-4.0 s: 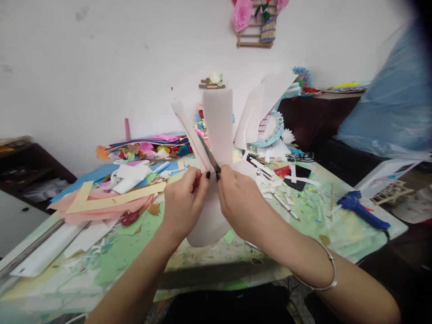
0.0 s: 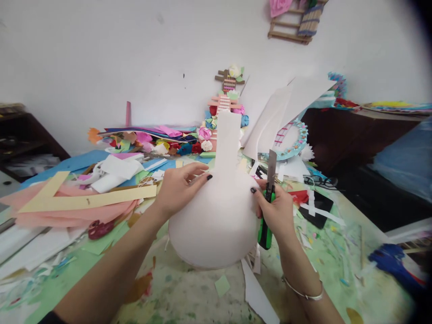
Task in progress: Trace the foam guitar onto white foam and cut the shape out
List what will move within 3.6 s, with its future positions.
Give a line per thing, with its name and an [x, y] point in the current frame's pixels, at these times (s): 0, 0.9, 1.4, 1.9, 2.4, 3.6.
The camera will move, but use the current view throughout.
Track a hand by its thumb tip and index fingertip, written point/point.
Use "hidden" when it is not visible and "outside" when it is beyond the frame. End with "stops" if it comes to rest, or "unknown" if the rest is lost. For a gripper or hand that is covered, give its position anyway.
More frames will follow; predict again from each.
white foam guitar cutout: [217, 207] [219, 214] [211, 208] [210, 183] [199, 185] [174, 182]
green utility knife: [268, 203] [270, 210] [275, 218] [265, 218] [247, 223] [266, 212]
left hand: [206, 175]/[207, 170] [199, 179]/[196, 188] [181, 173]/[177, 189] [168, 194]/[174, 185] [171, 198]/[169, 183] [136, 180]/[136, 171]
right hand: [254, 189]/[255, 185] [257, 189]/[258, 186] [256, 194]/[258, 192] [257, 191]/[261, 192] [241, 197]/[244, 195] [258, 195]/[265, 191]

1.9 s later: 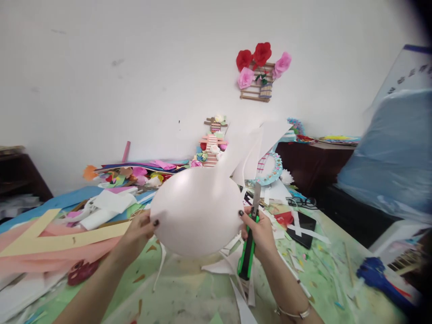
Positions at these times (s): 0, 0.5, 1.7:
white foam guitar cutout: [200, 207] [190, 211] [168, 209]
green utility knife: [250, 236] [236, 244] [251, 231]
left hand: [164, 218]/[168, 212] [164, 225]/[163, 211] [131, 211]/[133, 203]
right hand: [239, 211]/[245, 213] [228, 218]/[232, 218] [242, 215]/[249, 212]

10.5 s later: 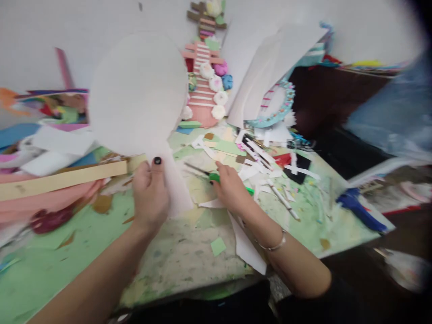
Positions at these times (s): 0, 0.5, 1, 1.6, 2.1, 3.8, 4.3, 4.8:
white foam guitar cutout: [138, 101] [137, 107] [107, 99] [59, 81] [2, 91] [89, 76] [89, 77] [77, 77]
gold-handled scissors: hidden hidden hidden hidden [200, 187] [199, 206] [200, 204] [202, 208]
right hand: [214, 180]/[215, 164] [279, 162]/[273, 159] [259, 145]/[263, 142] [258, 135]/[260, 133] [190, 202]/[194, 195] [188, 236]/[193, 223] [195, 220]/[204, 230] [191, 234]/[195, 222]

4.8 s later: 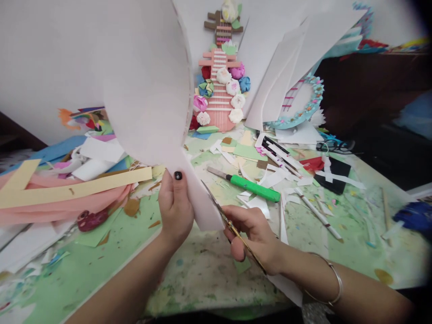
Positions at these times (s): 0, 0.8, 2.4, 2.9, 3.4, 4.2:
white foam guitar cutout: [116, 96] [100, 99] [109, 118] [120, 115] [118, 103] [123, 103]
gold-handled scissors: [227, 221] [229, 206] [223, 210] [223, 210] [222, 206] [226, 206]
right hand: [218, 252]/[220, 236] [219, 232]/[227, 213] [210, 242]/[221, 217] [212, 234]/[220, 220] [210, 237]/[216, 212] [218, 221]/[219, 217]

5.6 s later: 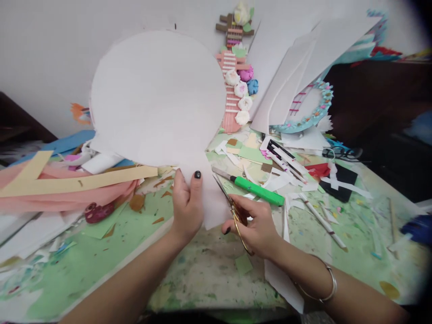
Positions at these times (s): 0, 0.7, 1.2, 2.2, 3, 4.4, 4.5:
white foam guitar cutout: [162, 108] [162, 119] [192, 110] [182, 107] [118, 116] [96, 108] [96, 108]
gold-handled scissors: [232, 204] [246, 193] [241, 200] [222, 214] [210, 220] [206, 218] [206, 218]
left hand: [199, 171]/[199, 167] [194, 164]/[193, 156] [187, 154]/[198, 170] [206, 171]/[205, 180] [191, 168]/[189, 175] [197, 178]/[193, 185] [197, 178]/[193, 185]
right hand: [218, 223]/[222, 213] [235, 194]/[233, 191] [232, 208]/[230, 203] [217, 233]/[220, 216] [221, 236]/[213, 215] [215, 235]/[209, 209] [214, 235]/[209, 210]

